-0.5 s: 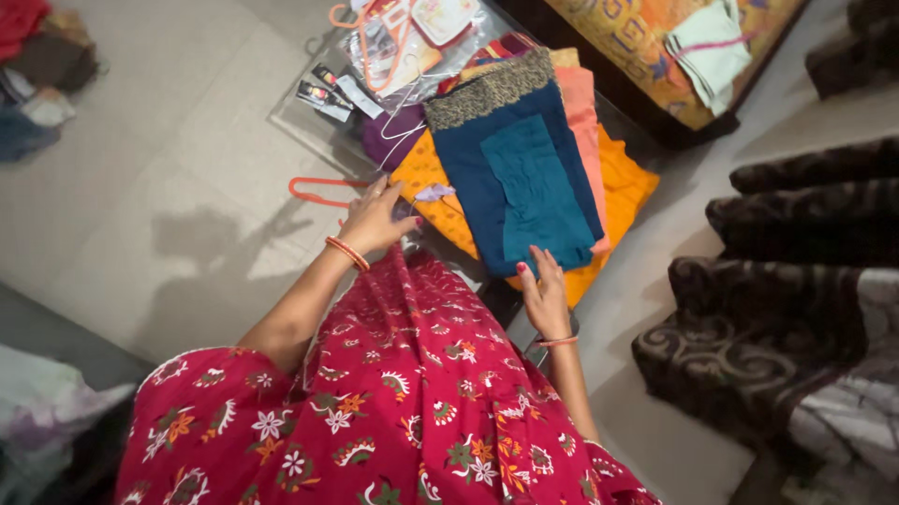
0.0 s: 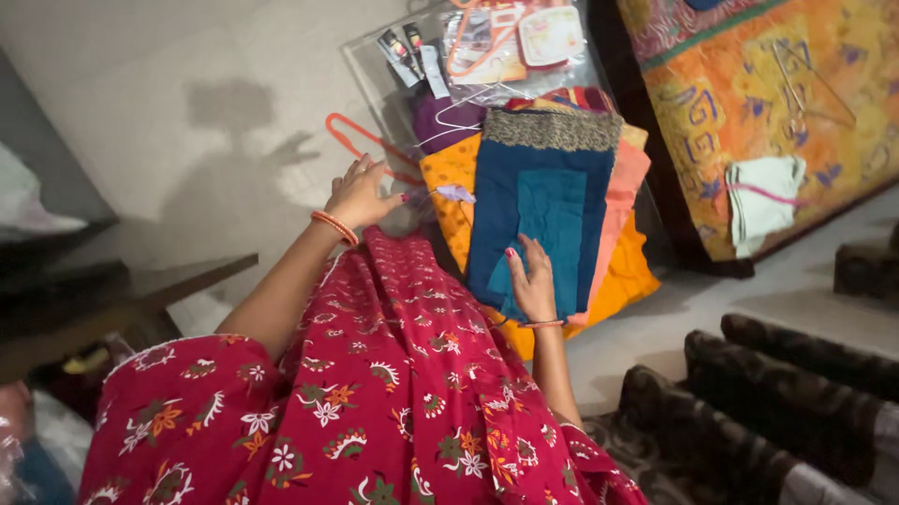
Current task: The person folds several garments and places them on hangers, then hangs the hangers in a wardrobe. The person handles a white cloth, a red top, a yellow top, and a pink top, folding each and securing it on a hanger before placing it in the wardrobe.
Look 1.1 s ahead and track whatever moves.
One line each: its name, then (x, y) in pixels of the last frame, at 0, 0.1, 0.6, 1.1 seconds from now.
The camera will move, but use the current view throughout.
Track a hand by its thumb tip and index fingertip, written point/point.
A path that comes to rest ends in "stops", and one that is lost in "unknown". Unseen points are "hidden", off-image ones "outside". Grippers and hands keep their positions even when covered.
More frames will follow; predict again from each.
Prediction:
left hand: (402, 200)/(384, 162) (398, 202)/(377, 164) (370, 191)/(349, 165) (356, 173)/(340, 155)
right hand: (510, 254)/(521, 237) (506, 251)/(517, 235) (444, 213)/(454, 199) (384, 181)/(388, 170)

